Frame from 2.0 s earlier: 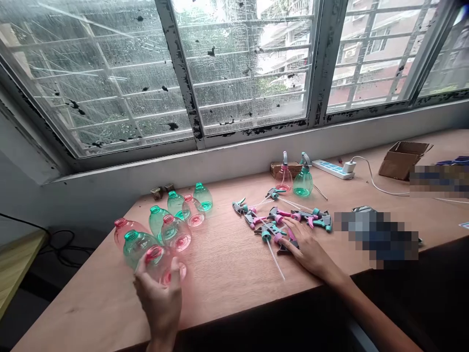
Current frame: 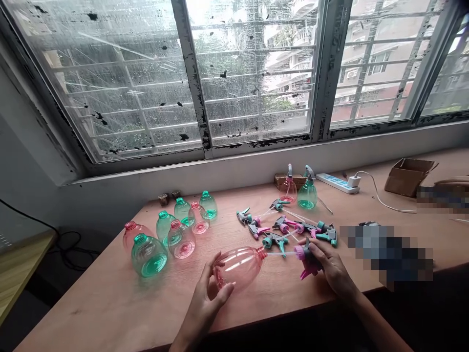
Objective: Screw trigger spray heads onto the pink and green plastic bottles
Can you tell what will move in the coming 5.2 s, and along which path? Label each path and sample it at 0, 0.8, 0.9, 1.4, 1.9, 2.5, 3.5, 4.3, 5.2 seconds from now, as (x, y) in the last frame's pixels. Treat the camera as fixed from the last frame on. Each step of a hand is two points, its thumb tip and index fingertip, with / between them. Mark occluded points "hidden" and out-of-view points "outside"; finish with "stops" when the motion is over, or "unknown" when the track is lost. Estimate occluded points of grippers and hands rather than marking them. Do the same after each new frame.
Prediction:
pink translucent plastic bottle: (238, 268) (256, 283) (256, 281) (256, 279) (255, 279) (251, 278) (254, 278) (258, 281) (257, 281)
pink and grey trigger spray head: (309, 259) (296, 275) stops
left hand: (229, 282)/(221, 256) (249, 313)/(232, 257) (251, 315)/(233, 258) (253, 307)/(232, 256) (249, 304)/(236, 259) (241, 293)/(232, 260) (252, 302)/(232, 255) (251, 317)/(230, 258) (250, 312)/(230, 259)
right hand: (309, 246)/(299, 247) (281, 285)/(280, 270) (280, 283)/(280, 269) (280, 282)/(279, 271) (280, 283)/(278, 271) (281, 285)/(279, 276) (282, 291)/(281, 276) (285, 281)/(283, 272) (283, 284)/(281, 275)

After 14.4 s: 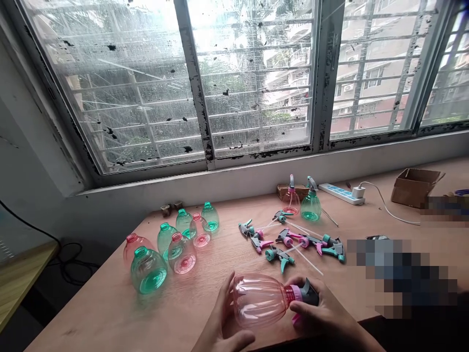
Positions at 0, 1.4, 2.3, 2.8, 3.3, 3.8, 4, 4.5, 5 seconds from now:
left hand: (247, 333)/(233, 274) (253, 351)/(234, 273) (253, 342)/(237, 275) (251, 345)/(238, 277) (253, 347)/(236, 275) (252, 340)/(235, 274) (251, 340)/(235, 274) (252, 340)/(234, 273) (251, 333)/(240, 274)

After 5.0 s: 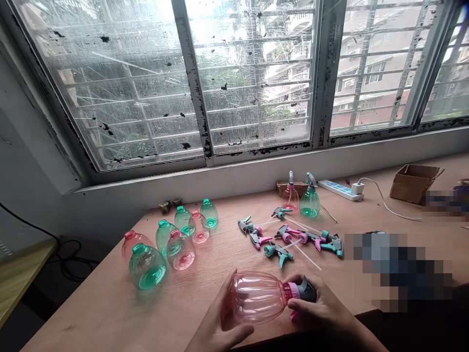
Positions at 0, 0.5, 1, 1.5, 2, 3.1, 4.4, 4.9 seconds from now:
left hand: (249, 328)/(239, 270) (244, 316)/(240, 275) (250, 332)/(233, 269) (250, 333)/(234, 269) (250, 329)/(233, 268) (250, 335)/(235, 271) (248, 330)/(235, 269) (247, 330)/(237, 273)

